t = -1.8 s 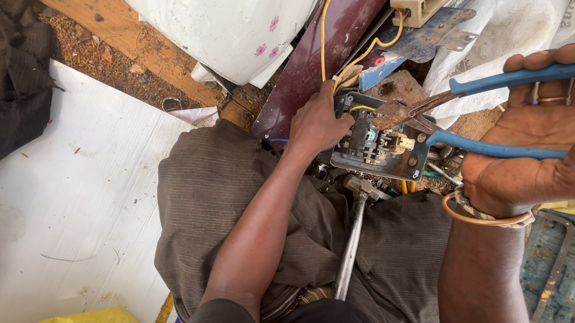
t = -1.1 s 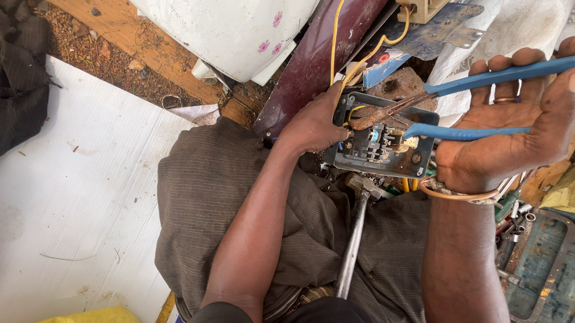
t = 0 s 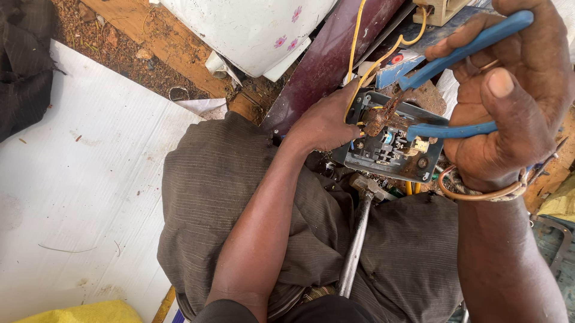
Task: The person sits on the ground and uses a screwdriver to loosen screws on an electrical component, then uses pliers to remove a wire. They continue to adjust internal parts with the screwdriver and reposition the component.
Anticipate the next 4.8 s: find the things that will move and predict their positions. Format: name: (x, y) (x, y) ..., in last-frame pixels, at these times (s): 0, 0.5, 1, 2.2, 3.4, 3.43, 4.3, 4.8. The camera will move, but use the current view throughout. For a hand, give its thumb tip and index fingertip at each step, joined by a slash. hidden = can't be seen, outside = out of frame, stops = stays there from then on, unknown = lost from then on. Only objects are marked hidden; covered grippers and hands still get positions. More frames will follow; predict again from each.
blue-handled pliers: (422, 103) (402, 93) (413, 91) (551, 161) (461, 190) stops
grey metal electrical switch box: (395, 137) (388, 137) (389, 149) (406, 141) (431, 145) (432, 146) (415, 144) (422, 144)
yellow wires: (364, 63) (364, 63) (364, 63) (380, 47) (403, 56) (403, 56) (370, 58) (365, 54)
left hand: (354, 133)/(355, 76) (357, 127)/(358, 75) (419, 140)/(407, 57) (375, 101)/(357, 77) (400, 168)/(441, 112) (400, 168)/(442, 113) (363, 99)/(347, 104) (358, 93)/(353, 100)
right hand: (501, 84)/(507, 9) (447, 37)/(449, 13) (460, 46)/(451, 40) outside (439, 190)/(474, 150) (437, 186)/(475, 146) (386, 161)/(428, 109) (386, 161)/(432, 116)

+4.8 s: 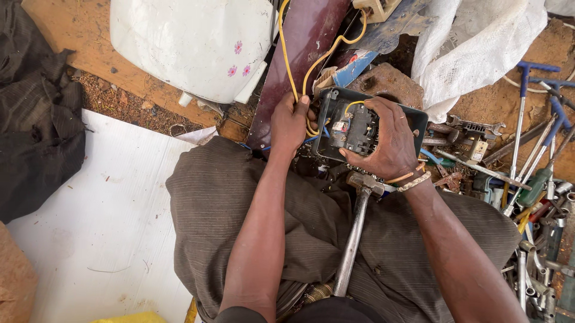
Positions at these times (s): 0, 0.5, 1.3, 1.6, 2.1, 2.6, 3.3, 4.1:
grey metal electrical switch box: (370, 128) (370, 130) (371, 132) (371, 134) (375, 134) (374, 135) (378, 135) (384, 132)
yellow wires: (304, 63) (327, 69) (341, 66) (352, 72) (303, 60) (323, 71) (330, 80) (313, 83)
blue wire: (307, 141) (307, 141) (307, 141) (307, 141) (307, 141) (307, 141) (237, 127) (313, 132)
left hand: (308, 96)/(309, 103) (323, 103)/(323, 92) (317, 106)/(315, 102) (323, 108)/(325, 95) (299, 91)/(296, 99) (309, 126)/(301, 126) (302, 142)/(294, 135) (308, 131)/(296, 135)

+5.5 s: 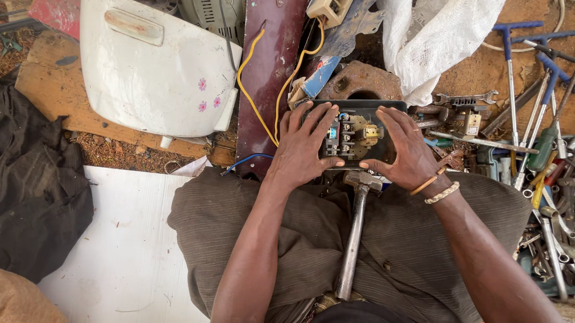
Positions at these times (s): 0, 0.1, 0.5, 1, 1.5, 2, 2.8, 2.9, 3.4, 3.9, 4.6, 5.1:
grey metal electrical switch box: (350, 134) (352, 134) (369, 128) (383, 127) (338, 138) (334, 148) (329, 160) (328, 158) (329, 156) (328, 157) (326, 157) (323, 156)
green-handled screwdriver: (436, 142) (436, 142) (436, 142) (436, 142) (404, 148) (421, 156) (448, 169) (451, 170) (462, 175) (436, 159) (411, 140) (378, 141)
left hand: (345, 169)/(332, 107) (344, 166)/(335, 107) (351, 156)/(352, 103) (371, 157)/(357, 99) (326, 164)/(303, 118) (325, 182)/(304, 135) (320, 190)/(304, 141) (320, 189)/(305, 140) (320, 185)/(305, 137) (321, 186)/(304, 135) (317, 184)/(306, 138) (311, 181)/(300, 136)
right hand: (357, 167)/(378, 107) (360, 163)/(381, 113) (376, 145)/(388, 114) (390, 143)/(410, 113) (426, 143)/(427, 136) (413, 158)/(404, 151) (417, 168)/(415, 162) (420, 169)/(421, 164) (489, 192)/(483, 175) (463, 184)/(471, 160) (453, 145)/(462, 135) (409, 143)/(417, 134)

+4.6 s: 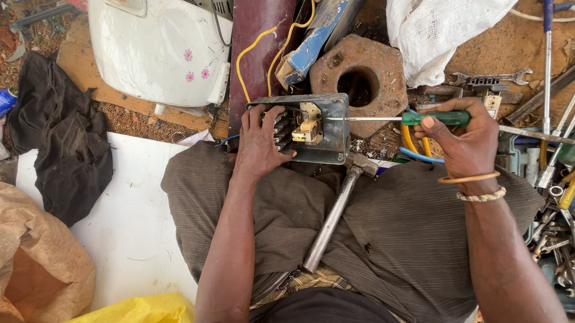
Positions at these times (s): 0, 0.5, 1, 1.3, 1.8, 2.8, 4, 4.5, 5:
green-handled screwdriver: (402, 118) (359, 116) (356, 115) stops
right hand: (426, 119)/(441, 109) (382, 116)/(394, 108) (377, 118)/(391, 107) (375, 120)/(390, 107) (373, 121)/(386, 106) (366, 117)/(380, 108) (372, 123)/(382, 113) stops

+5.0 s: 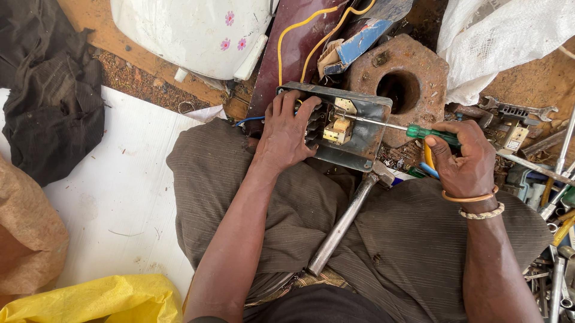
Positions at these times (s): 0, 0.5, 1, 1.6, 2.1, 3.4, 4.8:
grey metal electrical switch box: (335, 126) (335, 125) (334, 126) (332, 128) (330, 128) (327, 128) (319, 131)
green-handled screwdriver: (407, 129) (406, 130) (406, 128) (403, 132) (399, 130) (397, 131) (388, 132)
left hand: (315, 150)/(317, 99) (315, 150)/(318, 99) (314, 151)/(316, 100) (311, 153)/(313, 100) (306, 154)/(311, 102) (302, 155)/(308, 103) (284, 150)/(295, 104)
right hand: (426, 138)/(438, 131) (422, 138)/(437, 129) (426, 131)/(437, 128) (420, 134)/(433, 132) (421, 136)/(434, 128) (414, 139)/(428, 129) (408, 135)/(415, 126)

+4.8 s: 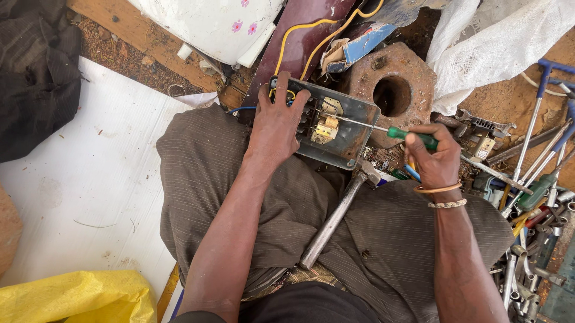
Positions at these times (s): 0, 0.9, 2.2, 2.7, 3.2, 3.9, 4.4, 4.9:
grey metal electrical switch box: (325, 124) (359, 122) (341, 131) stops
green-handled screwdriver: (388, 131) (430, 116) (479, 162) (404, 154) (404, 152) stops
left hand: (287, 140)/(306, 94) (324, 153)/(324, 93) (309, 160)/(312, 107) (308, 160)/(312, 107) (308, 160)/(312, 107) (307, 160)/(312, 108) stops
right hand: (408, 134)/(413, 127) (451, 120)/(474, 109) (528, 165)/(548, 157) (439, 152)/(456, 142) (439, 151)/(455, 140) (439, 150)/(454, 141) (430, 148)/(449, 140) (427, 152)/(439, 144)

